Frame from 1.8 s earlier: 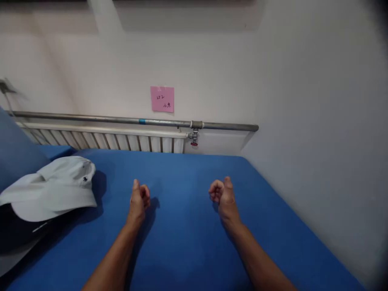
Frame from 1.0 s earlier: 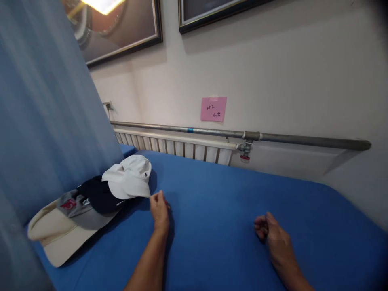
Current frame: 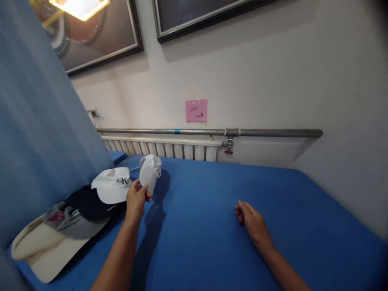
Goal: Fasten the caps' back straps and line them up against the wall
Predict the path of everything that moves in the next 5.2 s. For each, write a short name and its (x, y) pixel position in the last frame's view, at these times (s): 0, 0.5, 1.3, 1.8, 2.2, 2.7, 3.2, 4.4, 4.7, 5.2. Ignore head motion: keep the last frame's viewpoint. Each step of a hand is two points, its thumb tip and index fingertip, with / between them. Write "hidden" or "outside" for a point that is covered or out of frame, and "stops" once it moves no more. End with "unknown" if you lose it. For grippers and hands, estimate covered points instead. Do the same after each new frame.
white baseball cap with polo logo: (150, 173) (213, 228) (226, 229) (220, 238) (223, 235) (214, 224) (215, 233) (215, 235) stops
left hand: (149, 183)/(144, 179) (184, 193)/(180, 187) (200, 207)/(203, 204) (203, 224)/(202, 228) (218, 246)/(222, 248) (197, 217)/(199, 217) (205, 225)/(204, 223) stops
right hand: (237, 200)/(235, 210) (252, 197)/(241, 198) (255, 231)/(252, 220) (256, 251)/(260, 241) (256, 239)/(264, 233) (235, 278)/(228, 282) (237, 259)/(230, 264) (213, 229)/(217, 235) (214, 229)/(217, 235) (214, 232)/(217, 236)

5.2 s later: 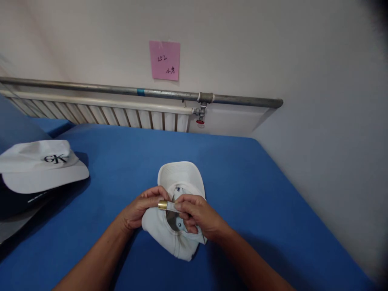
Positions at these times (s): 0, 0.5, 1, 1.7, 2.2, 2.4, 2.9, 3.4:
left hand: (165, 200)/(165, 200) (168, 201)/(166, 201) (164, 208)/(164, 204) (165, 200)/(166, 200) (166, 202)/(166, 199) (166, 202)/(165, 199) (167, 203)/(164, 201) (167, 205)/(165, 202)
right hand: (175, 206)/(178, 209) (176, 211)/(177, 213) (170, 213)/(174, 216) (169, 207)/(173, 212) (172, 210)/(173, 204) (172, 211)/(172, 204) (174, 214)/(173, 203) (174, 218)/(172, 204)

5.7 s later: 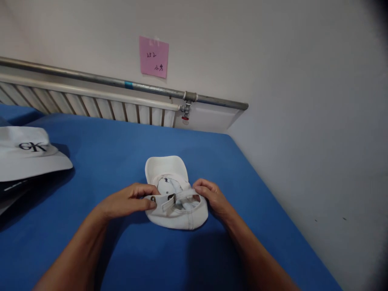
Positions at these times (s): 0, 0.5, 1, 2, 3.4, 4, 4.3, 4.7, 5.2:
white baseball cap with polo logo: (174, 196) (171, 193) (173, 196) (172, 197) (167, 202) (166, 202) (166, 202) (167, 202) (167, 196)
left hand: (157, 206)/(160, 207) (165, 214)/(169, 214) (170, 211)/(169, 216) (172, 210)/(169, 218) (159, 200)/(164, 200) (158, 194)/(162, 189) (160, 197)/(157, 190) (161, 195)/(164, 189) (165, 194)/(164, 197)
right hand: (194, 187)/(194, 191) (182, 210)/(173, 206) (177, 212)/(174, 207) (171, 218)/(178, 220) (169, 203)/(171, 204) (169, 204)/(170, 206) (169, 208)/(173, 206) (173, 204)/(174, 202) (173, 196)/(176, 198)

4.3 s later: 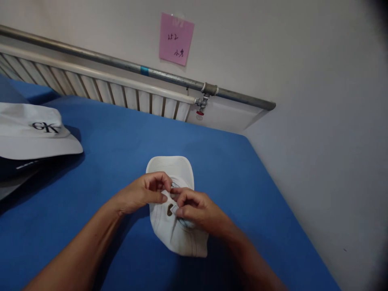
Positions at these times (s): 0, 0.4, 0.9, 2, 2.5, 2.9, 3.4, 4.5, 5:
white baseball cap with polo logo: (174, 205) (175, 205) (176, 200) (176, 196) (173, 195) (173, 194) (173, 195) (171, 207) (175, 205)
left hand: (168, 199)/(166, 191) (170, 196)/(173, 190) (174, 197)/(173, 200) (176, 195)/(172, 196) (178, 199)/(171, 201) (177, 195)/(171, 199) (178, 198)/(167, 199) (168, 194)/(163, 199) (178, 208)/(175, 207)
right hand: (177, 212)/(181, 212) (182, 209)/(183, 207) (182, 200)/(186, 204) (186, 199)/(185, 201) (182, 202)/(179, 205) (180, 202)/(182, 204) (183, 200)/(180, 206) (183, 211)/(182, 210) (188, 211)/(188, 210)

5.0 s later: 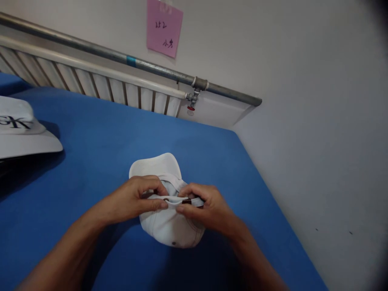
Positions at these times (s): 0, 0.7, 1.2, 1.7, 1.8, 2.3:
left hand: (169, 203)/(166, 202) (172, 204)/(159, 211) (169, 204)/(161, 209) (172, 208)/(167, 206) (171, 205)/(164, 210) (164, 237)/(162, 234)
right hand: (179, 206)/(180, 205) (175, 203)/(180, 206) (177, 202)/(180, 207) (182, 199)/(185, 203) (182, 205)/(183, 204) (190, 204)/(185, 199)

